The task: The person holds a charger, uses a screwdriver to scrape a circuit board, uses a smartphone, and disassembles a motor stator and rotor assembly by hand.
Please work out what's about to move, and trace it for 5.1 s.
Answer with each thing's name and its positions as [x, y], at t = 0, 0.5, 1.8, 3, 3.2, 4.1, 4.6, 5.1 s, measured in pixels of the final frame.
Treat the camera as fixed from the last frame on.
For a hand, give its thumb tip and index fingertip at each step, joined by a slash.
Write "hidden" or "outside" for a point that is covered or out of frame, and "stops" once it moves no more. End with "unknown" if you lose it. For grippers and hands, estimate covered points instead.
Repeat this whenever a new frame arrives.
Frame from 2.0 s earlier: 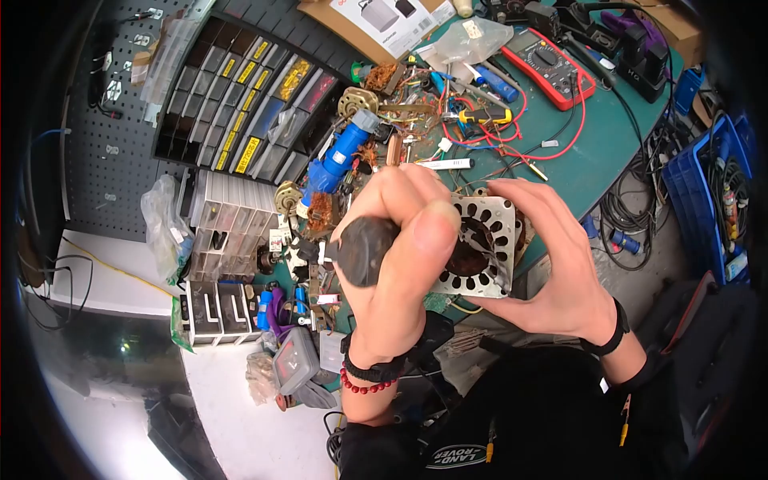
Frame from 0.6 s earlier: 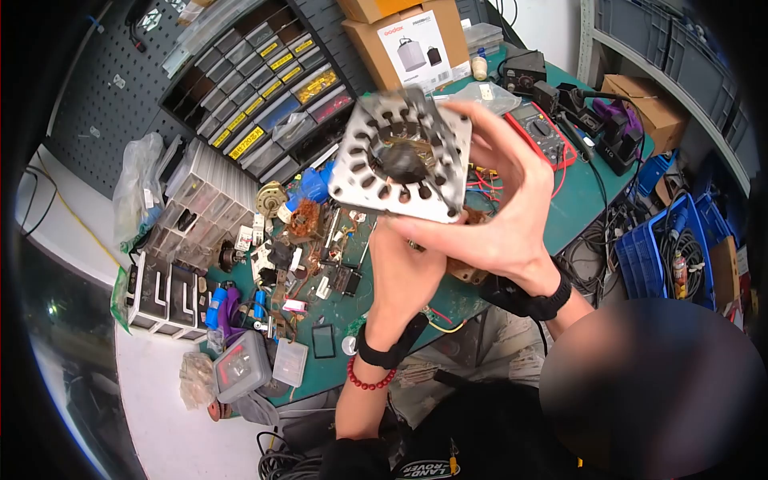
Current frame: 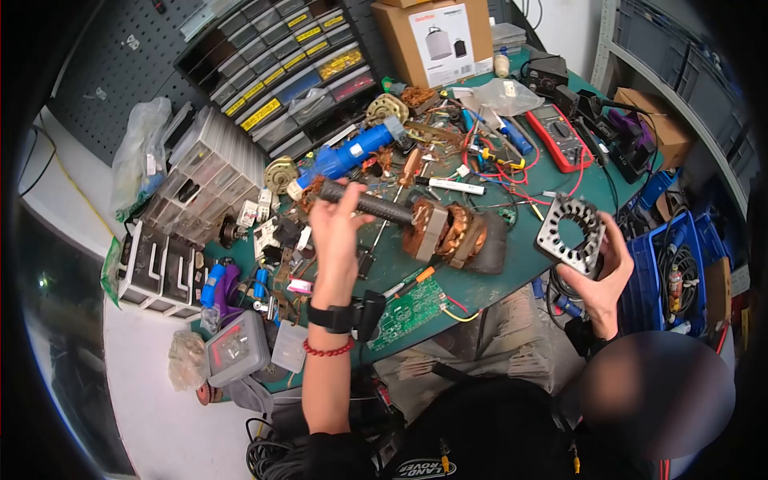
square slotted steel stator core: [571, 233] [570, 242] [574, 271] [571, 274] [571, 274] [566, 269] [569, 250] [564, 245]
left hand: [355, 185]/[350, 182] [415, 235]/[386, 202] [557, 280]/[547, 264] [567, 296]/[551, 268] [571, 298]/[551, 268] [566, 293]/[543, 263] [571, 268]/[544, 236] [564, 260]/[543, 222]
right hand: [562, 266]/[596, 210] [564, 266]/[593, 228] [571, 291]/[596, 251] [576, 293]/[595, 260] [575, 294]/[595, 260] [568, 288]/[589, 257] [556, 271]/[592, 248] [554, 266]/[586, 253]

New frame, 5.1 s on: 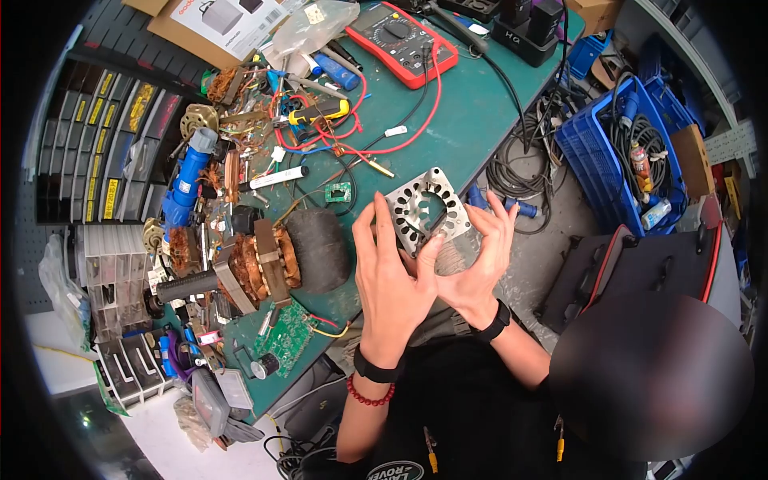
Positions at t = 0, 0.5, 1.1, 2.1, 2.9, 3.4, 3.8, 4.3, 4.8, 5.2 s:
left hand: [433, 235]/[378, 195] [432, 238]/[387, 194] [424, 234]/[392, 197] [423, 238]/[384, 204] [404, 208]/[380, 199] [398, 209]/[382, 199] [396, 210]/[383, 198] [393, 211]/[381, 198] [415, 232]/[378, 197] [413, 229]/[377, 197]
right hand: [424, 243]/[471, 211] [435, 245]/[470, 202] [430, 245]/[468, 203] [424, 258]/[475, 211] [403, 191]/[430, 174] [405, 190]/[421, 171] stops

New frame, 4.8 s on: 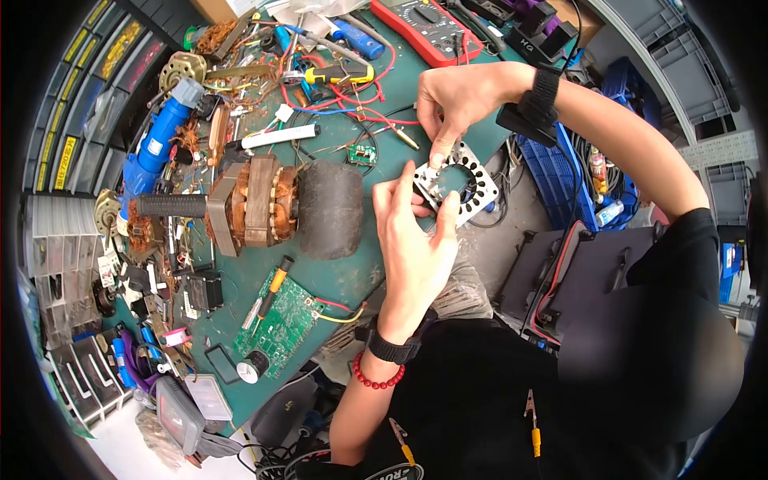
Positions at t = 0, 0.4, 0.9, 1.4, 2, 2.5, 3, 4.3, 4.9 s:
square slotted steel stator core: [457, 184] [459, 181] [457, 181] [453, 194] [539, 144] hidden [362, 151] [303, 411] [731, 305]
black rubber mallet stacked with copper-wound stators: [254, 206] [254, 206] [254, 206] [254, 206] [276, 198] [388, 179] [370, 180] [343, 267] [669, 256]
left hand: [453, 201]/[410, 165] [449, 199]/[410, 164] [443, 200]/[410, 165] [270, 277]/[247, 238] [152, 185]/[149, 182] [356, 164]/[324, 136] [374, 220]/[339, 190] [366, 429]/[338, 419] [363, 386]/[353, 374]
right hand: [439, 164]/[446, 146] [438, 161]/[445, 145] [439, 160]/[444, 145] [494, 222]/[449, 150] [568, 237]/[563, 94] unknown

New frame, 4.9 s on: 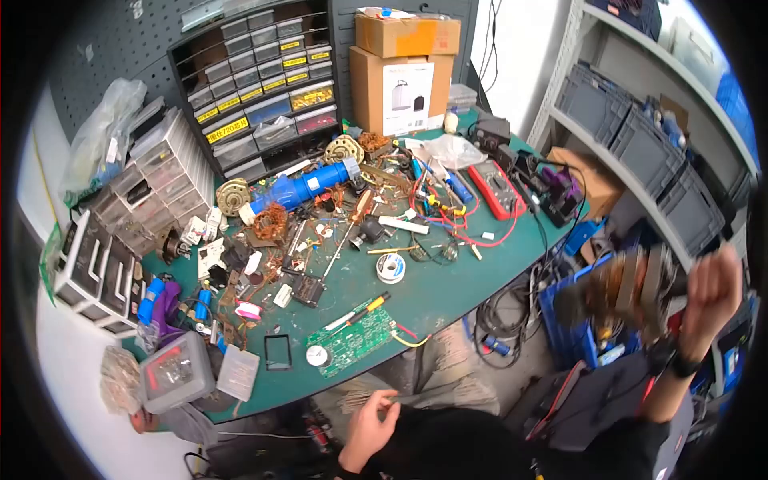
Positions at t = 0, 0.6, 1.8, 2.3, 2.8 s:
square slotted steel stator core: [654, 286] [588, 347] hidden [568, 344] hidden
black rubber mallet stacked with copper-wound stators: [614, 292] [569, 360] [638, 305] [546, 354] [637, 311]
left hand: [397, 407]/[392, 396] [368, 410]/[354, 405] [405, 395]/[393, 389] [386, 408]/[375, 414] [387, 415]/[377, 419]
right hand: [722, 255]/[716, 273] [624, 316]/[614, 330] [721, 256]/[720, 285] [601, 328]/[598, 340] [721, 264]/[711, 280]

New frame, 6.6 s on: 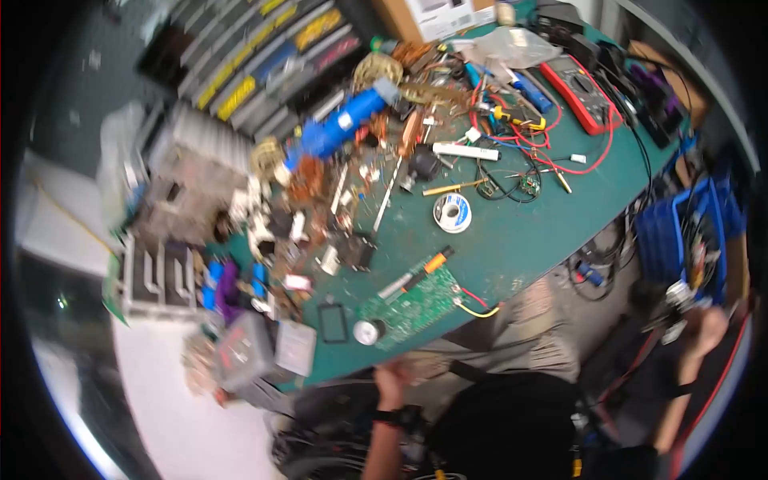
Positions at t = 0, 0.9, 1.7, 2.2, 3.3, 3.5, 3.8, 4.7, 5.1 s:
square slotted steel stator core: [676, 306] hidden hidden [662, 327] hidden hidden hidden [622, 340] [676, 341]
black rubber mallet stacked with copper-wound stators: [654, 305] hidden hidden [640, 335] hidden hidden hidden [602, 352] [649, 351]
left hand: [374, 354]/[400, 354] [430, 351]/[446, 357] [465, 366]/[467, 365] [496, 378]/[497, 375] unknown

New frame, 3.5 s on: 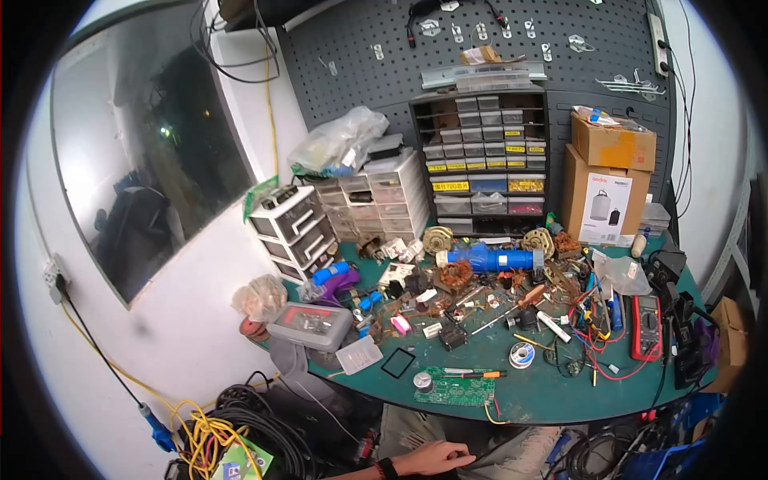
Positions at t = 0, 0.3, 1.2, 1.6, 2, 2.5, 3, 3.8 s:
square slotted steel stator core: hidden hidden outside outside hidden [686, 317] [647, 185] [628, 202]
black rubber mallet stacked with copper-wound stators: hidden hidden outside outside [658, 454] [657, 335] [631, 205] [617, 214]

